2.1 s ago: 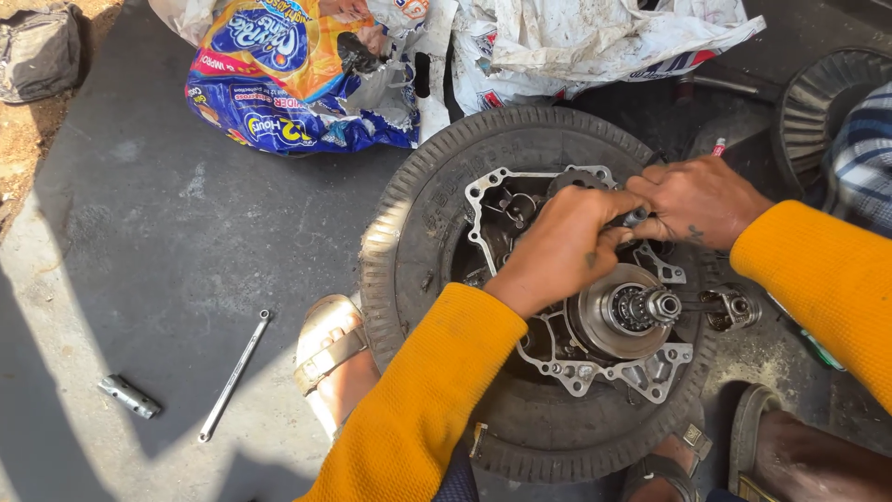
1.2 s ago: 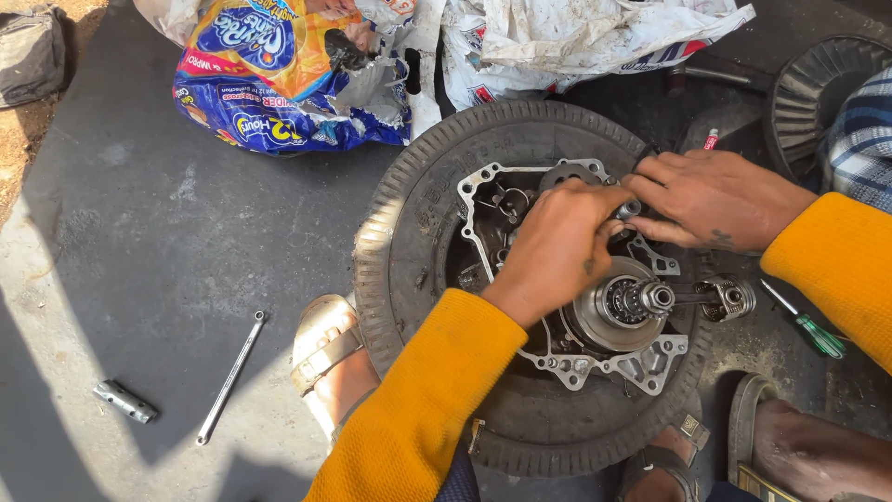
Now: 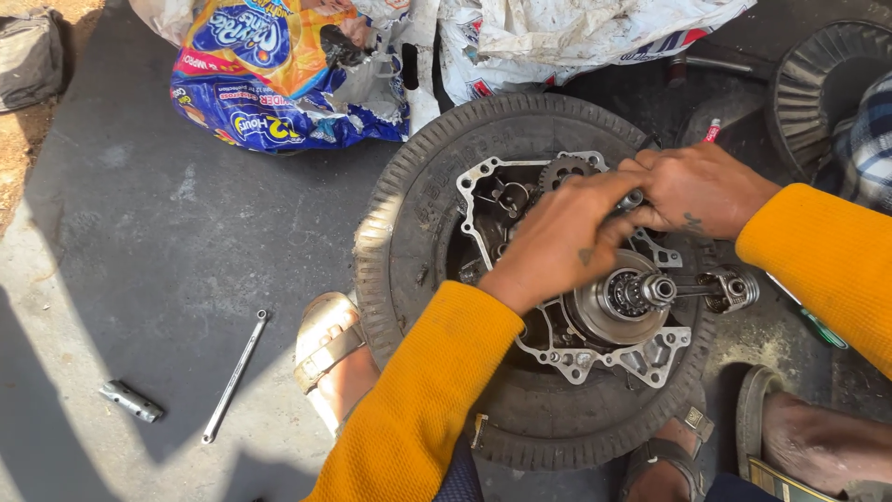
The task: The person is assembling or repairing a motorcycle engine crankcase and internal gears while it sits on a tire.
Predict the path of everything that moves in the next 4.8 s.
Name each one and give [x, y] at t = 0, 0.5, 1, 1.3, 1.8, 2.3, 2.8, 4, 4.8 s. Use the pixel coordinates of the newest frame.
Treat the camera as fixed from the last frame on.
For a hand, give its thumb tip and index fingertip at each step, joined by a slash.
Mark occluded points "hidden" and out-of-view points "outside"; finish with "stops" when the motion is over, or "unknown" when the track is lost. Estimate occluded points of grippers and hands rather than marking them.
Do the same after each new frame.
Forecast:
left hand: [621, 227]/[643, 190] [642, 211]/[610, 205] [595, 235]/[624, 200] [624, 239]/[627, 199] [618, 216]/[647, 160] [636, 216]/[637, 184] [622, 216]/[641, 180] [616, 222]/[649, 184] [628, 199]/[644, 176]
right hand: [624, 227]/[633, 183] [624, 224]/[630, 176] [625, 233]/[631, 186] [618, 228]/[645, 183] [635, 215]/[653, 186] [634, 218]/[658, 189] [632, 216]/[650, 191] [636, 217]/[640, 184] [630, 214]/[634, 178]

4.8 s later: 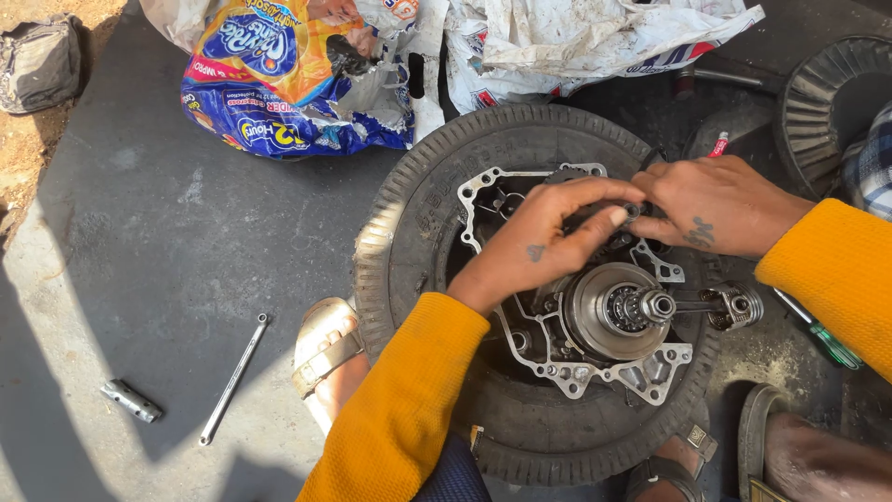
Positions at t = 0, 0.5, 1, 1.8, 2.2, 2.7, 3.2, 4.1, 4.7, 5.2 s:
left hand: [628, 217]/[645, 194] [614, 229]/[646, 184] [625, 243]/[653, 208] [643, 234]/[650, 147] [645, 222]/[628, 162] [639, 229]/[637, 195] [593, 193]/[578, 178] [636, 241]/[647, 212] [638, 238]/[664, 177] [650, 239]/[651, 151]
right hand: [633, 231]/[639, 195] [641, 235]/[649, 198] [639, 235]/[638, 208] [639, 239]/[642, 197] [644, 231]/[668, 212] stops

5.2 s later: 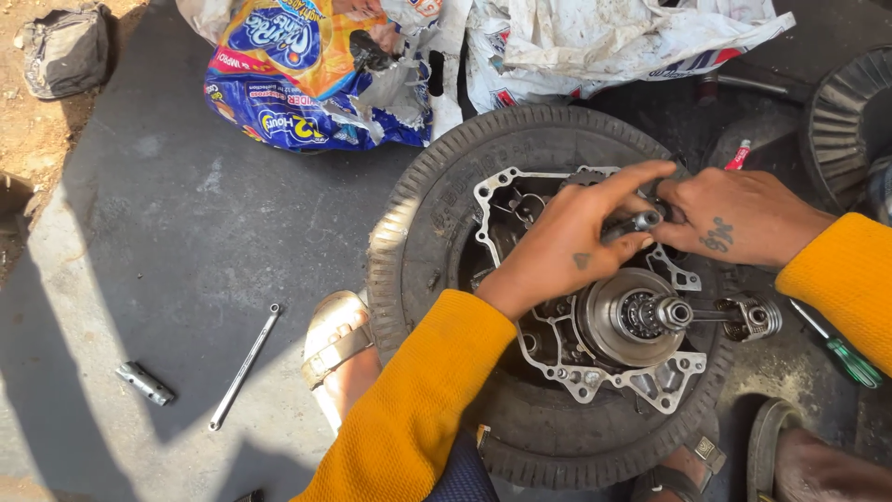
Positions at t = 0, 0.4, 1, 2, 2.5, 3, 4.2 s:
left hand: [663, 240]/[666, 150] [674, 293]/[639, 206] [560, 241]/[553, 230] [632, 246]/[663, 184] [665, 248]/[650, 223] [643, 237]/[677, 205] [629, 233]/[642, 166]
right hand: [654, 234]/[681, 211] [652, 234]/[665, 203] [652, 234]/[682, 212] [662, 227]/[657, 199] [662, 227]/[663, 195] [659, 229]/[669, 206] [656, 232]/[668, 194]

